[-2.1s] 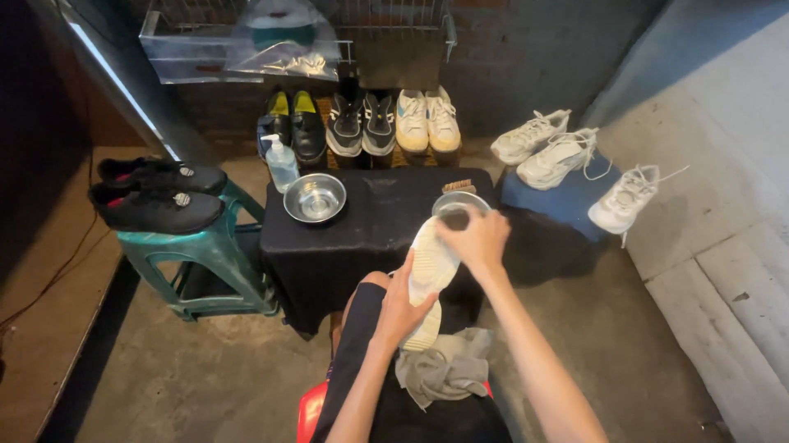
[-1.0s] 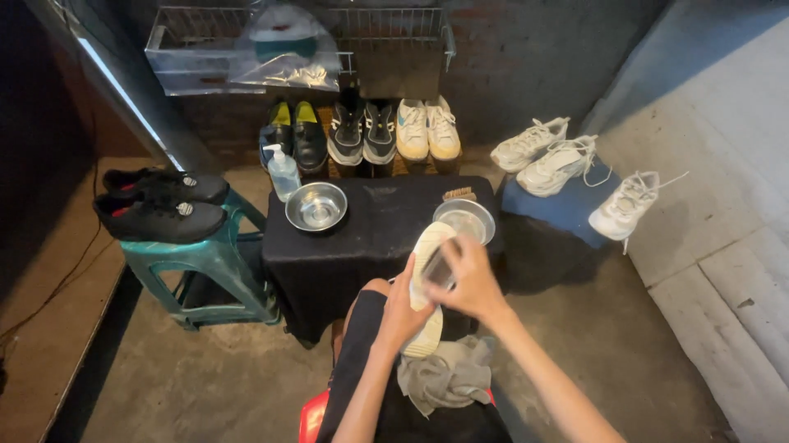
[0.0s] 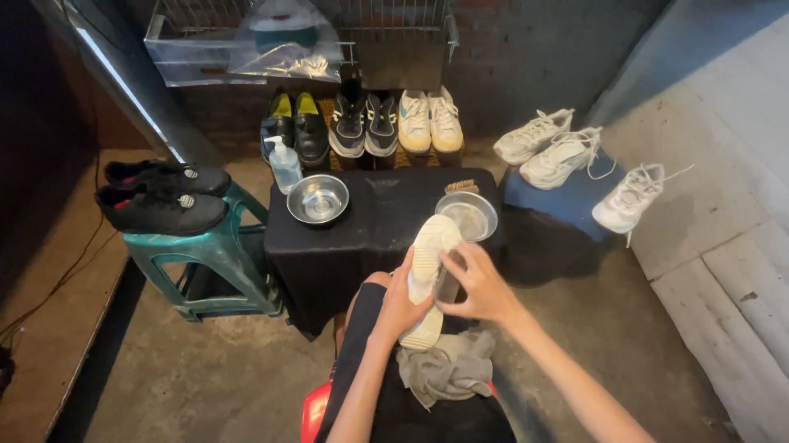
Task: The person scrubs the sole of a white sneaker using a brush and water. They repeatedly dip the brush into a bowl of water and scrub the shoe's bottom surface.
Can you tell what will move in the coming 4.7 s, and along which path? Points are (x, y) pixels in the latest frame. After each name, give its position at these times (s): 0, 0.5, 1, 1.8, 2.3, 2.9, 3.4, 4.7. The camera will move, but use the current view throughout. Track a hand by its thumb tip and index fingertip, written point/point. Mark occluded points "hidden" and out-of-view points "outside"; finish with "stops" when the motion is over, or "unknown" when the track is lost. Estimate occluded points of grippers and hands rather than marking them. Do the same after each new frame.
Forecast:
dark scrubbing brush: (449, 282) (470, 255) (450, 269) (459, 245) (453, 236) (438, 252) (465, 225) (447, 263)
right hand: (434, 306)/(436, 254) (451, 269)/(468, 226) (435, 292)/(444, 242) (436, 262)/(455, 216) (429, 247)/(449, 209) (419, 272)/(431, 225) (448, 230)/(469, 206) (425, 284)/(448, 240)

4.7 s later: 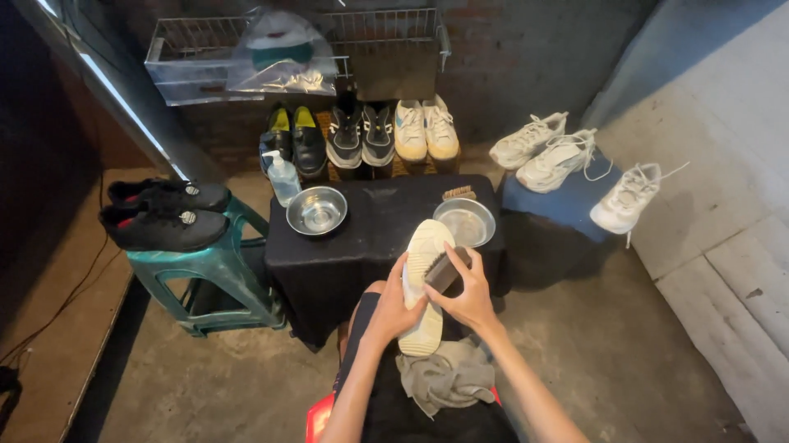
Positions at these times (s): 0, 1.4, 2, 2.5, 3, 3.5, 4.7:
dark scrubbing brush: (445, 269) (434, 259) (448, 246) (441, 261) (437, 256) (453, 236) (439, 240)
left hand: (430, 296)/(406, 248) (425, 286)/(421, 237) (433, 286)/(423, 239) (430, 287)/(419, 240) stops
right hand: (425, 291)/(445, 246) (407, 273)/(434, 228) (426, 251)/(451, 219) (419, 275)/(437, 231) (411, 262)/(435, 223) (433, 243)/(452, 216) (416, 251)/(431, 211)

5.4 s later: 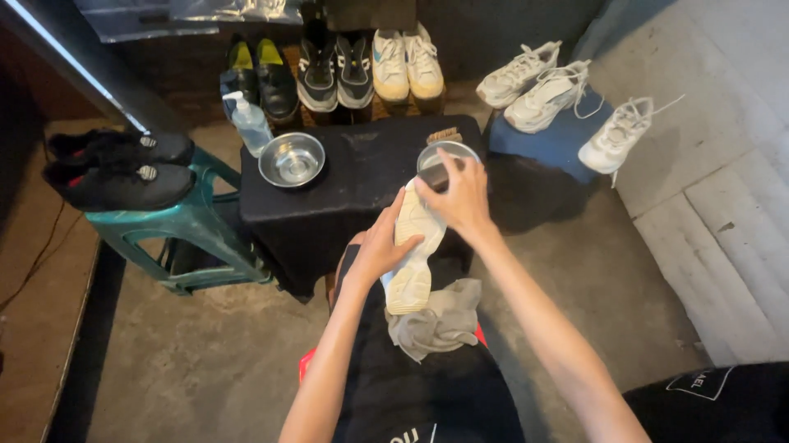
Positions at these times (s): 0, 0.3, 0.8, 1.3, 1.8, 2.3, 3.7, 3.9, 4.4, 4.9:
dark scrubbing brush: (436, 176) (436, 177) (413, 204) (416, 179) (426, 178) (402, 202) (433, 176) (408, 211) (408, 214) (432, 187)
left hand: (422, 239)/(404, 187) (420, 239)/(403, 189) (421, 242)/(402, 189) (419, 239)/(401, 195) (415, 242)/(396, 194) (409, 246)/(393, 208) (415, 242)/(396, 194) stops
right hand: (414, 183)/(437, 151) (415, 184)/(437, 149) (397, 225)/(401, 167) (397, 188)/(409, 147) (405, 189)/(418, 150) (381, 225)/(388, 173) (410, 180)/(437, 150) (387, 232)/(393, 181) (388, 230)/(399, 181) (409, 198)/(429, 159)

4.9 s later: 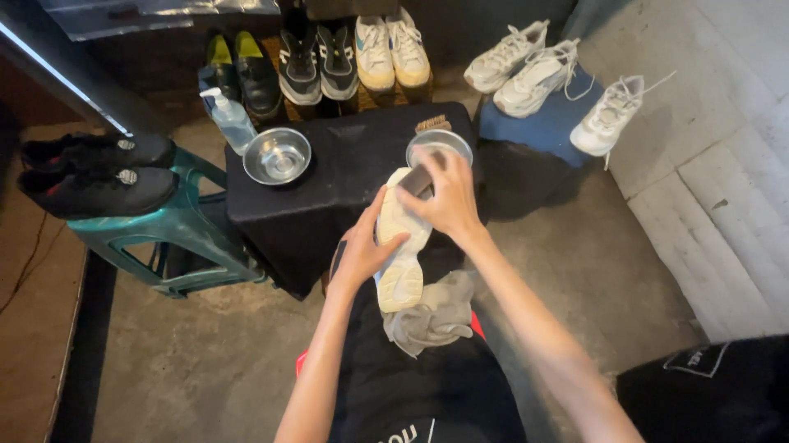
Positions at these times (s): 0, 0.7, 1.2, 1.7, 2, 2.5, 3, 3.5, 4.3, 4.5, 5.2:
dark scrubbing brush: (418, 180) (412, 176) (407, 188) (404, 180) (406, 173) (429, 157) (421, 202) (424, 215) (438, 209) (422, 245) (429, 211)
right hand: (395, 192)/(414, 151) (390, 188)/(408, 146) (387, 203)/(393, 152) (381, 198)/(391, 154) (383, 190)/(395, 150) (408, 166)/(432, 146) (399, 223)/(410, 172) (400, 237)/(411, 188) (417, 246)/(427, 186) (414, 280)/(403, 223) (425, 235)/(407, 187)

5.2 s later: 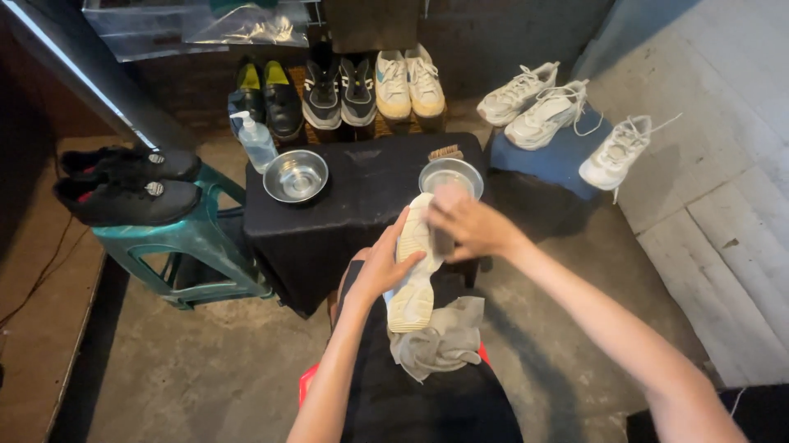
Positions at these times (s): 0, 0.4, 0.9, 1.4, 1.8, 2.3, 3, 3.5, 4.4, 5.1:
dark scrubbing brush: (441, 235) (445, 235) (455, 265) (446, 247) (449, 275) (449, 247) (449, 262) (449, 248) (456, 253) (454, 235)
right hand: (436, 258)/(421, 211) (439, 262)/(428, 205) (470, 283)/(422, 256) (441, 271)/(428, 219) (451, 291)/(420, 264) (454, 268)/(422, 235) (447, 285)/(424, 249) (450, 274)/(422, 230) (469, 262)/(425, 241) (454, 257)/(428, 214)

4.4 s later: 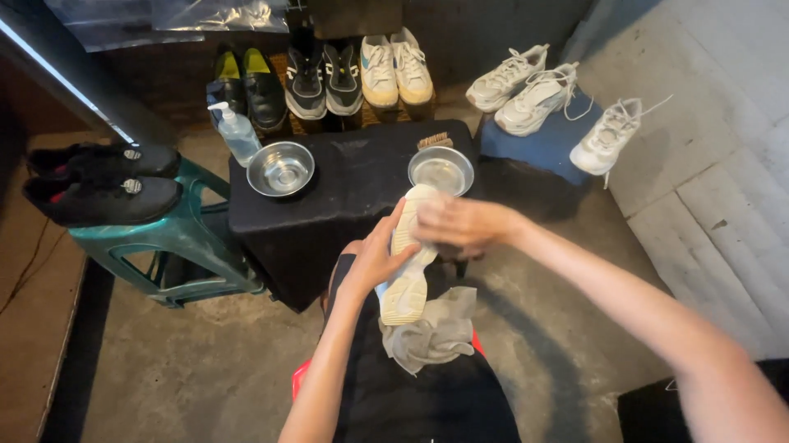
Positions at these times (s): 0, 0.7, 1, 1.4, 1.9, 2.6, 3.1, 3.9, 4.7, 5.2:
dark scrubbing brush: (446, 244) (444, 226) (443, 236) (447, 248) (439, 225) (433, 240) (442, 200) (414, 233) (418, 213) (440, 193)
right hand: (460, 253)/(415, 233) (445, 249)/(417, 206) (441, 260)/(417, 216) (456, 262)/(418, 232) (435, 248)/(413, 198) (417, 264)/(433, 205) (419, 212)/(454, 166) (392, 254)/(409, 204) (394, 226)/(414, 174) (418, 201)/(444, 165)

